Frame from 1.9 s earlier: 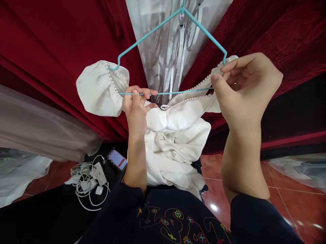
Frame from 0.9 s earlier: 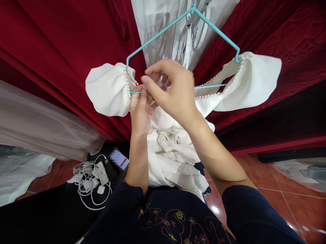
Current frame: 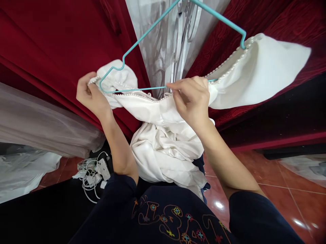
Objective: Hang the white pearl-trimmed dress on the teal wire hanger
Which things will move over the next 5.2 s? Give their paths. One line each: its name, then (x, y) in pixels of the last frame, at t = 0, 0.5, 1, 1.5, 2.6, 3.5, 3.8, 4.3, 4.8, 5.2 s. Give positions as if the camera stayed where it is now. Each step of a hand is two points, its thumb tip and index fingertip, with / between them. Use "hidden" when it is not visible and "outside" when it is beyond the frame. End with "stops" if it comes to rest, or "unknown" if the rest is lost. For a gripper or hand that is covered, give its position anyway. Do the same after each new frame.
white pearl-trimmed dress: (168, 127) (167, 128) (170, 126) (170, 127) (165, 137) (170, 136) (172, 136) (174, 127) (169, 131) (169, 133)
teal wire hanger: (181, 51) (178, 49) (174, 48) (176, 48) (188, 48) (189, 47) (177, 47) (169, 46) (170, 48) (178, 50)
left hand: (90, 76)/(95, 77) (138, 96)/(140, 85) (133, 97)/(140, 87) (134, 96)/(140, 87) (104, 98)/(91, 97) (154, 86)/(162, 82) (140, 81)/(144, 89) (135, 80)/(139, 90) (138, 83)/(142, 93) (148, 100)/(155, 97)
right hand: (176, 89)/(166, 89) (174, 90)/(164, 85) (226, 61)/(244, 46) (271, 55)/(273, 57) (205, 88)/(199, 81) (202, 86)/(197, 81) (220, 95)/(238, 74) (261, 48)/(310, 5) (218, 84)/(219, 67) (187, 91)/(177, 87)

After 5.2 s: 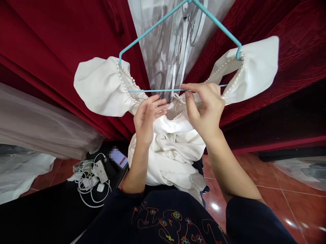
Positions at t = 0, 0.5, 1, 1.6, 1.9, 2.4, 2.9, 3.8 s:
white pearl-trimmed dress: (171, 136) (169, 133) (166, 130) (171, 134) (172, 133) (173, 142) (169, 143) (165, 139)
teal wire hanger: (182, 53) (184, 52) (185, 51) (183, 49) (181, 49) (183, 50) (191, 51) (195, 49)
left hand: (151, 102)/(158, 99) (109, 79)/(113, 67) (111, 92)/(113, 87) (146, 95)/(150, 90) (145, 93)/(149, 90) (148, 93)/(152, 89) (121, 106)/(121, 101) (107, 81)/(108, 75)
right hand: (190, 94)/(180, 89) (187, 94)/(181, 92) (187, 89)/(184, 91) (214, 82)/(229, 65) (260, 50)/(255, 41) (226, 96)/(218, 89) (208, 89)/(207, 89) (210, 92)/(208, 92)

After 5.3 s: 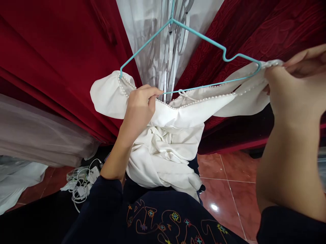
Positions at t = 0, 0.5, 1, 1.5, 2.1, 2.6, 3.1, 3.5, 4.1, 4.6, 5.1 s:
white pearl-trimmed dress: hidden hidden (165, 137) (165, 138) (161, 135) (161, 133) (158, 137) (161, 136) (164, 133) (165, 140) (165, 141)
left hand: (153, 97)/(166, 95) (150, 98)/(163, 97) (151, 99)/(163, 100) (162, 106)/(168, 100) (116, 85)/(120, 77) (97, 89)/(99, 90) (132, 109)/(135, 107) (139, 96)/(144, 91) (137, 97)/(144, 97) (138, 97)/(146, 97) (138, 98)/(144, 95)

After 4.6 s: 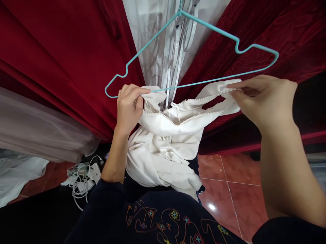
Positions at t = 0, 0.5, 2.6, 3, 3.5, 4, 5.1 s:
white pearl-trimmed dress: (167, 139) (167, 140) hidden (166, 134) (166, 133) (166, 133) (164, 131)
teal wire hanger: (182, 56) (184, 54) (178, 55) (175, 55) (175, 55) (177, 55) (182, 55)
left hand: (141, 93)/(149, 94) (141, 94)/(146, 91) (148, 93)/(163, 95) (148, 94)/(163, 95) (148, 93)/(162, 94) (148, 93)/(163, 93) (102, 77)/(107, 65)
right hand: (234, 92)/(229, 85) (205, 86)/(201, 88) unknown

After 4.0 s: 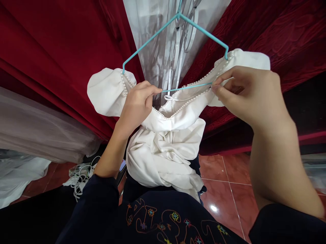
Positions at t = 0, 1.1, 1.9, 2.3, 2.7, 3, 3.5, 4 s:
white pearl-trimmed dress: (167, 134) (165, 132) (164, 133) (167, 133) (167, 131) (167, 138) (166, 140) (163, 141)
teal wire hanger: (177, 58) (183, 57) (182, 57) (176, 56) (178, 56) (180, 56) (186, 58) (193, 58)
left hand: (149, 95)/(164, 95) (105, 79)/(109, 68) (140, 93)/(147, 89) (137, 94)/(145, 94) (137, 95)/(146, 95) (137, 96)/(146, 95) (141, 98)/(149, 95) (112, 102)/(113, 99)
right hand: (215, 93)/(215, 90) (178, 98)/(172, 90) (180, 95)/(173, 89) (228, 71)/(234, 56) (264, 57)/(261, 47) (236, 96)/(230, 90) (203, 85)/(197, 90) (205, 90)/(207, 98)

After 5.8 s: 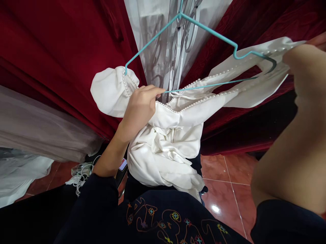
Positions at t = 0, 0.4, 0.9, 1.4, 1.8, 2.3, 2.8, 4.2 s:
white pearl-trimmed dress: hidden (169, 133) (166, 135) (166, 131) (164, 133) (164, 133) (166, 132) (163, 141)
teal wire hanger: (181, 58) (179, 58) (180, 58) (181, 58) (179, 59) (180, 58) (182, 57) (190, 57)
left hand: (153, 97)/(168, 96) (155, 99)/(169, 98) (151, 96)/(164, 91) (107, 67)/(100, 68) (120, 101)/(121, 98) (140, 94)/(150, 92) (141, 98)/(150, 95) (131, 116)/(133, 113)

